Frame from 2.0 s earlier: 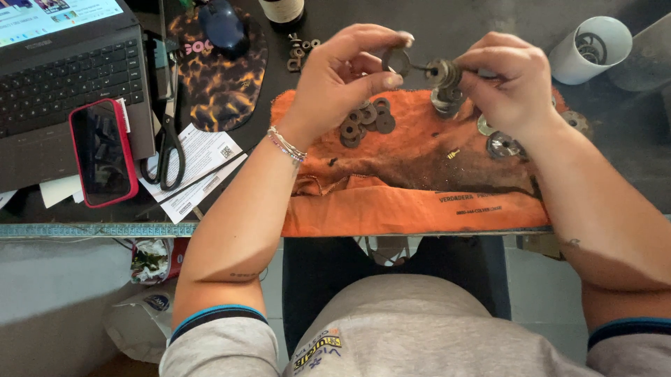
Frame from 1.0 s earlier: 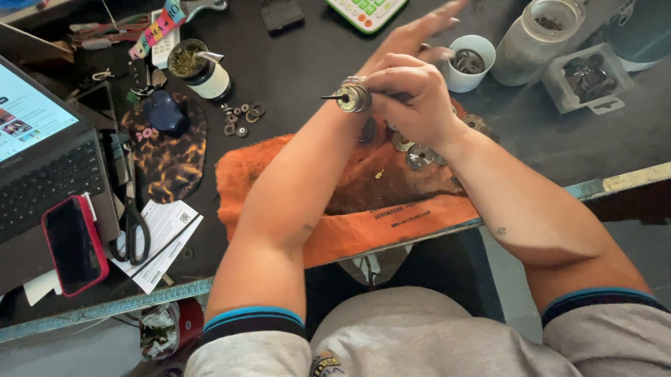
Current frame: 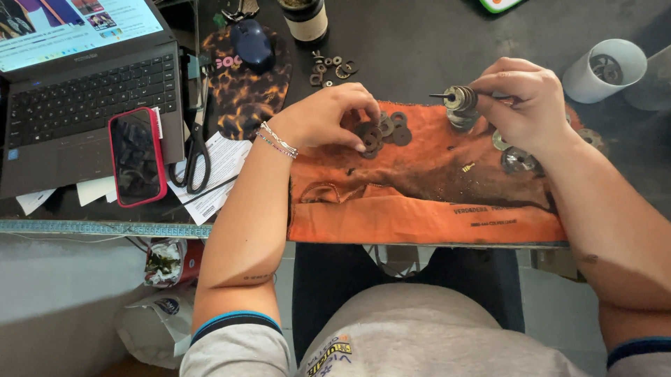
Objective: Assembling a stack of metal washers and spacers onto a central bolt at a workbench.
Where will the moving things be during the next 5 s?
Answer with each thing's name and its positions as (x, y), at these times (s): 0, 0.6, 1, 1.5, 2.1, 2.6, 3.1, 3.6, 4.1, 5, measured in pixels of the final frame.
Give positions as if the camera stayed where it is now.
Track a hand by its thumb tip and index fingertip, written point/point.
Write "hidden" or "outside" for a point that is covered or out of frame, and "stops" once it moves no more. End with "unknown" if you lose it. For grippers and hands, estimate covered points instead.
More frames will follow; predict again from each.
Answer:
black zip tie with stacked washers: (459, 98) (455, 101) (444, 112) (436, 122) (466, 92) (459, 99) stops
dark metal washer: hidden (361, 132) (386, 124) (408, 123) hidden hidden hidden hidden hidden hidden
left hand: (359, 153)/(373, 127) (361, 148)/(366, 133) (386, 132)/(387, 116) (403, 120)/(409, 115) (361, 156)/(373, 140) (355, 155)/(374, 131) (354, 125)/(366, 113) (353, 139)/(366, 115) (342, 114)/(363, 93) (351, 127)/(354, 115)
right hand: (472, 94)/(468, 93) (468, 96)/(466, 95) (458, 107)/(454, 105) (448, 117)/(447, 116) (476, 89)/(474, 89) (468, 93)/(467, 93) (464, 96)/(465, 95) stops

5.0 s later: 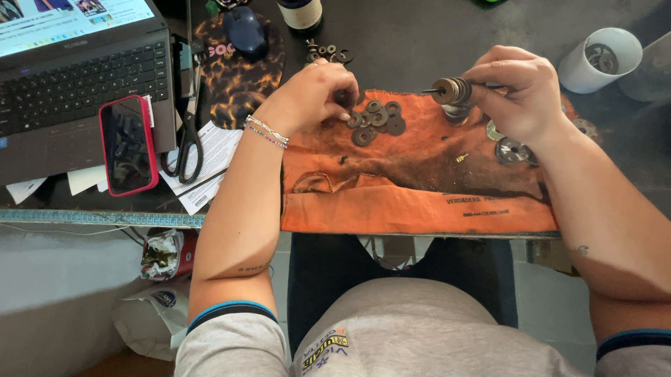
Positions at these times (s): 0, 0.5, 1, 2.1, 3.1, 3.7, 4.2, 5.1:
black zip tie with stacked washers: (451, 91) (451, 92) (450, 92) (428, 117) (435, 103) (431, 111) (455, 86) (444, 97)
small bunch of dark washers: hidden hidden (354, 124) (395, 118) (393, 104) (414, 112) hidden hidden
left hand: (346, 118)/(350, 105) (343, 128)/(361, 113) (351, 153)/(367, 135) (393, 130)/(408, 112) (394, 111)/(403, 97) (406, 119)/(420, 106) (359, 135)/(366, 114) (360, 142)/(369, 134)
right hand: (460, 86)/(461, 87) (463, 86)/(461, 87) (461, 87)/(461, 87) (441, 110)/(438, 108) (451, 100)/(446, 100) (450, 105)/(442, 102) (464, 82)/(464, 83) (457, 90)/(454, 90)

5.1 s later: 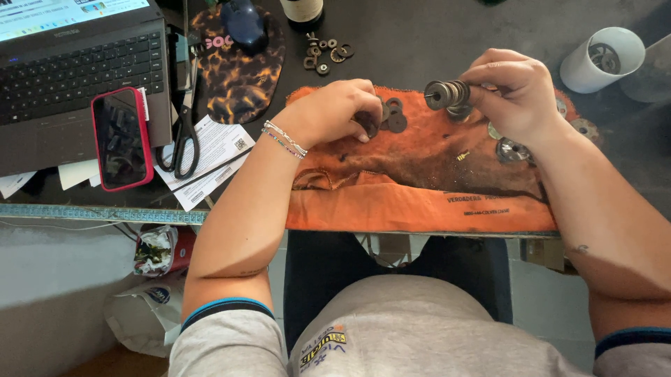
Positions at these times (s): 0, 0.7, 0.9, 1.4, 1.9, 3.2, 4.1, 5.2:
black zip tie with stacked washers: (447, 94) (442, 97) (444, 97) (443, 97) (443, 97) (429, 102) (482, 61) (437, 94)
small bunch of dark washers: (368, 125) (367, 126) (368, 126) (366, 124) (378, 122) (405, 98) hidden hidden
left hand: (361, 139)/(370, 132) (359, 139)/(367, 129) (359, 140)/(368, 128) (361, 141)/(365, 127) (372, 138)/(383, 120) (413, 99)/(400, 92) (365, 114)/(373, 84) (412, 89)/(415, 76)
right hand: (460, 88)/(457, 88) (455, 90)/(453, 91) (461, 91)/(455, 89) (463, 90)/(457, 88) (462, 89)/(457, 89) (448, 101)/(443, 99) (476, 63)/(480, 80) (450, 98)/(449, 100)

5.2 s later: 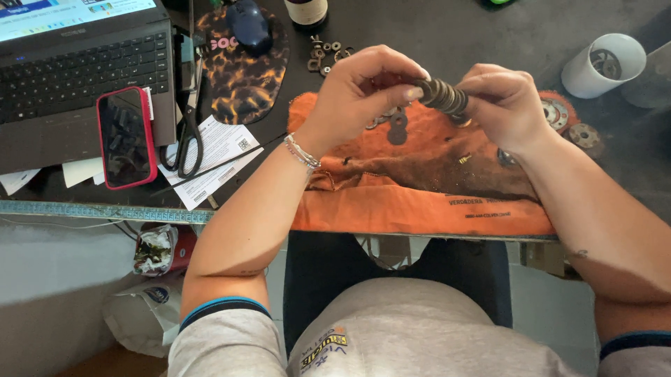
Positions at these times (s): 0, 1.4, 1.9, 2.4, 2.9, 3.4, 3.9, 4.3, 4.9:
black zip tie with stacked washers: (442, 96) (438, 124) (415, 169) (419, 156) (419, 160) (419, 158) (419, 167) (447, 149) (455, 150)
dark metal washer: hidden hidden hidden hidden hidden hidden hidden (387, 106) (401, 97)
left hand: (418, 91)/(421, 79) (421, 103)/(414, 105) (436, 111)/(434, 119) (427, 111)/(427, 115) (396, 125)/(389, 128) (414, 124)/(409, 125) (426, 113)/(426, 114) (390, 121)/(389, 98) (392, 104)/(409, 81)
right hand: (455, 101)/(454, 103) (436, 146)/(430, 107) (416, 165)/(419, 159) (435, 166)/(423, 143) (485, 152)/(459, 140) (449, 103)/(447, 119) (414, 152)/(425, 141) (428, 129)/(468, 117) (428, 133)/(473, 114)

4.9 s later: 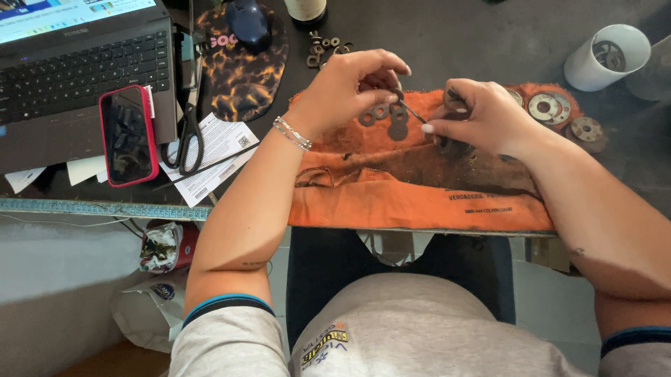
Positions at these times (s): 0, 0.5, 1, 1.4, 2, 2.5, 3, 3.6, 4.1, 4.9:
flat brown washer: (338, 90) (338, 90) (338, 90) (365, 95) hidden hidden hidden hidden hidden hidden
dark metal washer: (397, 92) (389, 77) hidden hidden hidden hidden hidden hidden hidden hidden
bunch of dark flat washers: hidden (388, 116) (388, 116) (388, 116) (389, 115) (394, 117) (392, 119) (394, 115) (394, 129) (393, 141)
left hand: (390, 99)/(405, 76) (384, 83)/(396, 57) (342, 110)/(353, 72) (351, 106)/(371, 76) (370, 129)/(382, 107) (395, 119)/(393, 114) (395, 131)/(398, 115) (394, 122)/(401, 114) (391, 135)/(402, 127) (388, 153)/(405, 147)

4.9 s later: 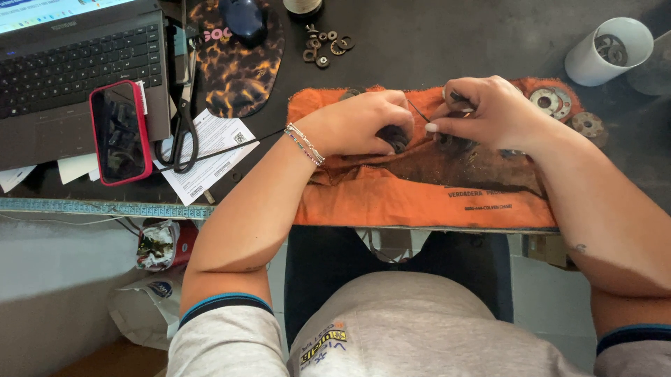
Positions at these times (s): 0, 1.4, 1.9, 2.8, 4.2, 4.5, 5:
black zip tie with stacked washers: (455, 143) (448, 146) (453, 147) (455, 148) (445, 132) (431, 132) (431, 128)
bunch of dark flat washers: (392, 137) (383, 114) (393, 118) (399, 121) hidden hidden hidden
left hand: (388, 150)/(405, 143) (384, 135)/(390, 115) (387, 144)/(398, 116) (378, 114)/(393, 106) (422, 111)/(431, 86) (421, 120)/(424, 100) (401, 109)/(406, 109)
right hand: (434, 127)/(472, 115) (424, 134)/(459, 126) (428, 133)/(451, 128) (426, 131)/(464, 121) (458, 79)/(463, 98) (451, 82)/(450, 98) (460, 73)/(443, 98)

